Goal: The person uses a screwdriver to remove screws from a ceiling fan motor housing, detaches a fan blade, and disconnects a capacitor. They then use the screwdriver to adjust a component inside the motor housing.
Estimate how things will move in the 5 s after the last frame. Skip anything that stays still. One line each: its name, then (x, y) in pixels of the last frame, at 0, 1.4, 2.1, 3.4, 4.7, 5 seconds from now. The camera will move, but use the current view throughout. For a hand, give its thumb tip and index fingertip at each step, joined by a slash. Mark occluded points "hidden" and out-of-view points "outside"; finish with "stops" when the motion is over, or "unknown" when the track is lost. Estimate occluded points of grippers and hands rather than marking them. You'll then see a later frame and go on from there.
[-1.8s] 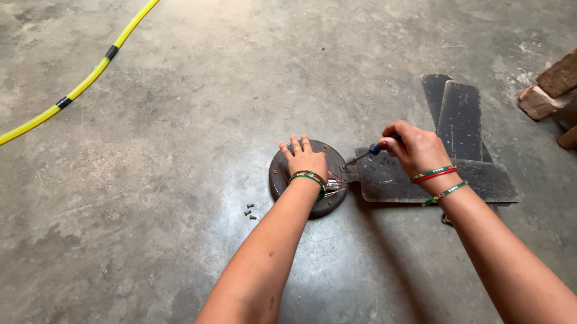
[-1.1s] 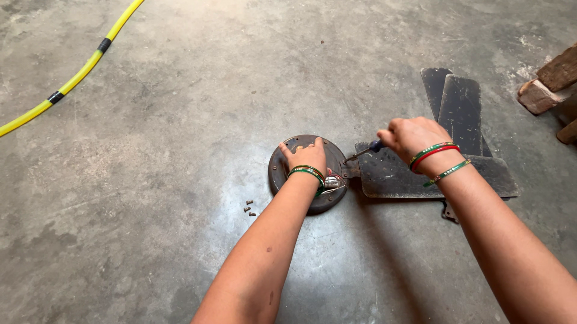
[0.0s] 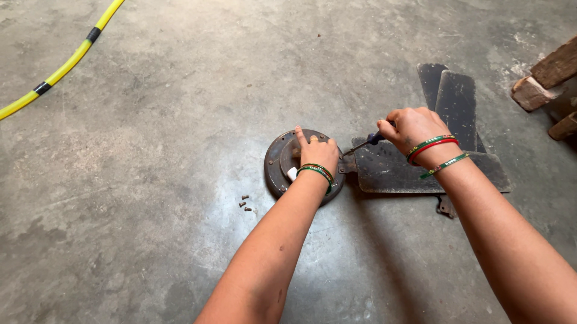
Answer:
blue-handled screwdriver: (373, 139) (377, 146) (366, 144) (372, 143) (368, 146) (358, 150)
left hand: (330, 153)/(327, 148) (324, 167)/(322, 162) (340, 177)/(325, 165) (326, 183)/(323, 165) stops
right hand: (379, 123)/(390, 130) (395, 144)/(387, 140) (368, 139)/(378, 132) (374, 145)/(379, 140) (370, 139)/(383, 144) (361, 148)/(373, 152)

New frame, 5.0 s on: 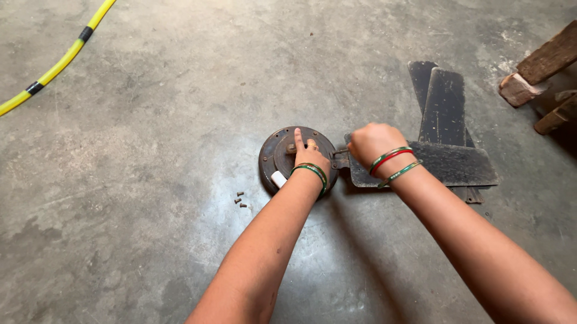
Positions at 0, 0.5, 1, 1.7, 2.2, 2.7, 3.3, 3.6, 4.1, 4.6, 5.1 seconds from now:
blue-handled screwdriver: (349, 148) (343, 146) (360, 140) (349, 140) (349, 140) (353, 137) (356, 136) (351, 138) (351, 136) (353, 136) (350, 141)
right hand: (352, 146)/(364, 149) (345, 145)/(353, 137) (357, 121)/(377, 131) (354, 145)/(350, 133) (346, 133)/(358, 131) (361, 136)/(352, 123) (353, 124)/(368, 125) (348, 123)/(360, 124) (347, 134)/(358, 118) (357, 131)/(361, 126) (351, 140)/(356, 127)

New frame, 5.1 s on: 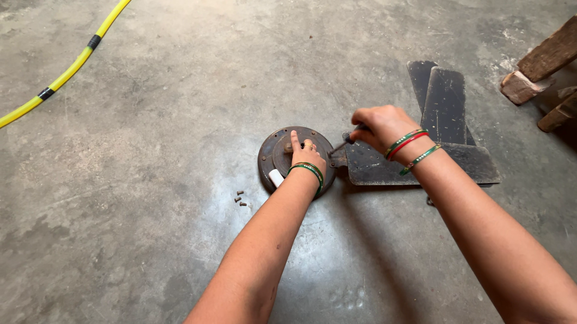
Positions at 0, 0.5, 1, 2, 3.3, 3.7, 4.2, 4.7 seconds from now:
right hand: (351, 136)/(356, 124) (356, 123)/(367, 121) (353, 124)/(364, 121) (352, 127)/(365, 123) (376, 135)/(362, 125) (356, 128)/(372, 119) (369, 132)/(365, 121) (360, 111)/(367, 106)

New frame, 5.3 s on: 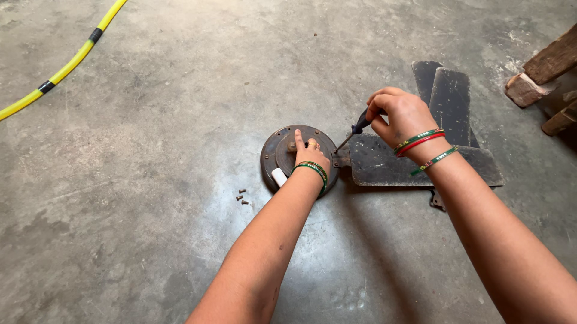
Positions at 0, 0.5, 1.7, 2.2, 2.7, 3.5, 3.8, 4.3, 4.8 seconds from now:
blue-handled screwdriver: (357, 129) (356, 130) (360, 142) (359, 133) (370, 132) (363, 135) (361, 131) stops
right hand: (376, 118)/(372, 117) (363, 115)/(373, 109) (343, 130)/(373, 119) (374, 79)/(372, 87) (395, 80)/(396, 95) (367, 123)/(375, 123) (362, 115)/(372, 116) (365, 124)/(367, 108) (374, 115)/(365, 99)

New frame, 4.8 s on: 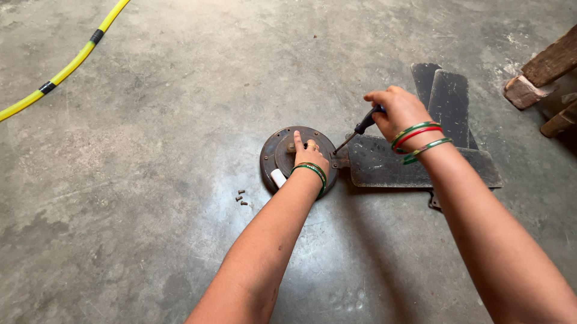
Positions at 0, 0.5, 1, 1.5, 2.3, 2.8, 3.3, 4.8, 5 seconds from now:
left hand: (317, 177)/(317, 164) (332, 172)/(320, 152) (328, 171)/(324, 142) (334, 165)/(330, 126) (333, 172)/(317, 130) (333, 173)/(318, 131) (331, 175)/(317, 133) (357, 121)/(359, 111) (357, 122)/(355, 113)
right hand: (375, 116)/(366, 99) (371, 109)/(367, 98) (369, 112)/(370, 98) (387, 112)/(375, 106) (369, 119)/(365, 106) (369, 108)/(367, 94) (367, 109)/(368, 101) stops

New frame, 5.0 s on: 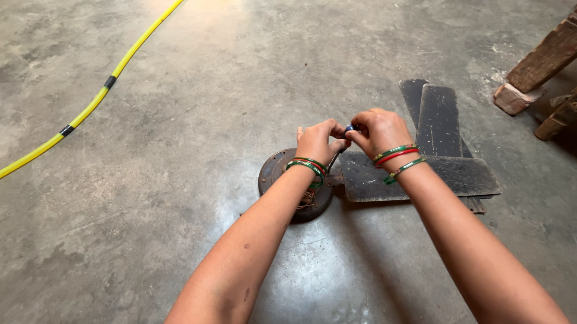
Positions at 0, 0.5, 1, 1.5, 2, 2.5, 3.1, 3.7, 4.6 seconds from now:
blue-handled screwdriver: (344, 143) (341, 143) (342, 140) (328, 138) (313, 144) (308, 147) (260, 133) (181, 188) (193, 176)
small metal screw: (326, 174) (326, 174) (326, 174) (326, 174) (328, 169) (326, 168) (298, 146) (231, 214) (225, 215)
left hand: (345, 144)/(343, 135) (346, 145)/(341, 134) (347, 146)/(345, 135) (336, 137)/(325, 124) (317, 142)/(305, 130) (313, 146)/(301, 135) (253, 127)/(248, 124) (173, 177)/(165, 176) (186, 166)/(178, 164)
right hand: (349, 133)/(355, 125) (342, 142)/(345, 126) (347, 139)/(340, 126) (349, 122)/(347, 118) (329, 176)/(330, 172) (336, 169)/(330, 169) (301, 146)/(301, 142) (236, 218)/(237, 216) (238, 210)/(236, 195)

